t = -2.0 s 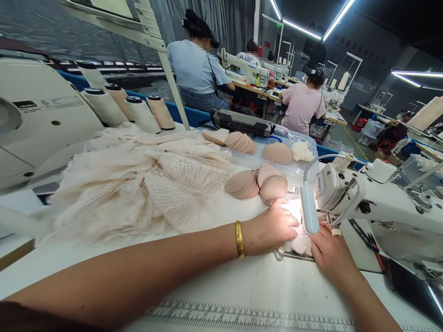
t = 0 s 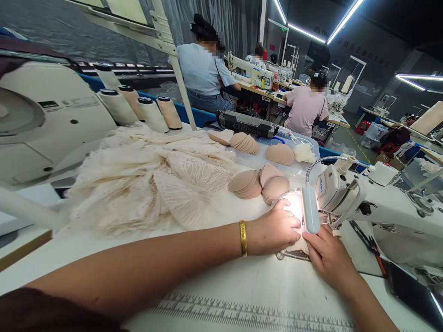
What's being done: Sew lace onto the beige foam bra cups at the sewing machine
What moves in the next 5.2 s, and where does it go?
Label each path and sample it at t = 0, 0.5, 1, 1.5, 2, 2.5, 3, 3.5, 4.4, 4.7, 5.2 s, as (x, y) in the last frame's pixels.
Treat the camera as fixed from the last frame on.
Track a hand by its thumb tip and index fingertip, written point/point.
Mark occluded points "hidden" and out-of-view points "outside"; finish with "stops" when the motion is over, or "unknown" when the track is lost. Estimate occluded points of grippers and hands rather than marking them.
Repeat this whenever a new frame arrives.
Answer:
lace-covered beige bra cup: (298, 214) (297, 198) stops
beige foam bra cup: (244, 184) (244, 184) (244, 184) (244, 184) (244, 184) (255, 178) (274, 163) (263, 281) (288, 239) (290, 241) (291, 238)
sheer cream lace piece: hidden hidden hidden (250, 298) (255, 281) (263, 257) (266, 259) (273, 301) (284, 249) (287, 248) (288, 246)
right hand: (313, 242)/(301, 239) (312, 237)/(303, 232) (312, 247)/(307, 241) (265, 284)/(255, 267) (282, 252)/(276, 257) (285, 235)/(286, 250) (290, 233)/(287, 244) (284, 257)/(283, 259) (302, 244)/(288, 243) (311, 245)/(296, 241) (311, 246)/(296, 244)

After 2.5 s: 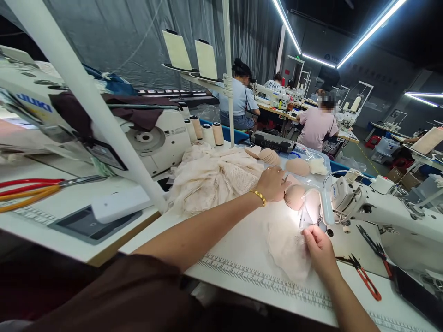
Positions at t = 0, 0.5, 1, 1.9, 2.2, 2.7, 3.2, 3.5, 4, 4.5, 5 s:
beige foam bra cup: (278, 184) (295, 173) (289, 259) (305, 236) (307, 238) (307, 235) (308, 219) (309, 213) (310, 211) (310, 205) (296, 238)
sheer cream lace piece: (288, 243) (290, 246) (297, 273) (302, 242) (305, 242) (305, 241) (309, 225) (308, 216) (309, 214) (309, 208) (285, 233)
left hand: (288, 183)/(286, 178) (286, 173)/(289, 175) (288, 242)/(290, 233) (299, 231)/(295, 240) (302, 237)/(296, 240) (306, 240)/(301, 239) (310, 233)/(310, 232) (311, 229)/(315, 230) (308, 227)/(309, 232) (306, 218)/(308, 222) (295, 264)/(297, 268)
right hand: (305, 228)/(304, 242) (308, 228)/(305, 238) (305, 242)/(303, 246) (316, 240)/(305, 238) (324, 242)/(311, 237) (324, 243)/(312, 239) (324, 239)/(316, 239) (323, 239)/(315, 236) (324, 238)/(315, 237) (323, 236)/(317, 235) (309, 246)/(314, 236)

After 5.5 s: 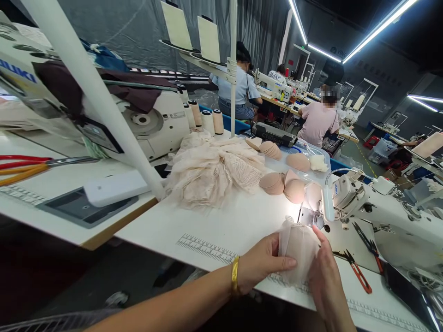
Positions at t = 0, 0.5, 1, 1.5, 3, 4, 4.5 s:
beige foam bra cup: (299, 253) (302, 253) (299, 259) (300, 250) (310, 237) (309, 227) (309, 223)
sheer cream lace piece: (296, 247) (308, 242) (298, 267) (296, 255) (315, 264) (311, 249) (312, 244)
left hand: (300, 268)/(305, 243) (304, 240)/(299, 237) (304, 248)/(308, 241) (304, 229)/(306, 232) (298, 248)/(302, 250) (298, 233)/(296, 233) (298, 225)/(298, 227)
right hand: (317, 245)/(312, 226) (318, 247)/(327, 237) (322, 242)/(314, 233) (310, 250)/(319, 233) (326, 234)/(314, 231) (325, 235)/(315, 237) (330, 231)/(321, 226)

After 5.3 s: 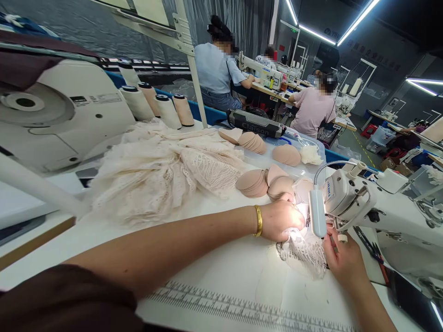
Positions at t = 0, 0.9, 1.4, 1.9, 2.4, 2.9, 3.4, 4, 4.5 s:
sheer cream lace piece: (305, 250) (303, 234) (301, 229) (302, 229) (303, 225) stops
left hand: (288, 232)/(287, 236) (276, 262)/(289, 244) (284, 240)/(286, 250) (281, 231)/(297, 243) (288, 226)/(293, 236) (289, 229)/(292, 235) (290, 229)/(293, 235) (290, 230)/(297, 235) (290, 235)/(293, 233)
right hand: (328, 237)/(320, 230) (330, 240)/(319, 238) (323, 248)/(312, 248) (316, 245)/(307, 236) (317, 240)/(310, 230) (322, 239)/(316, 231) (326, 235)/(322, 230) (326, 237)/(323, 239) (322, 241)/(318, 235)

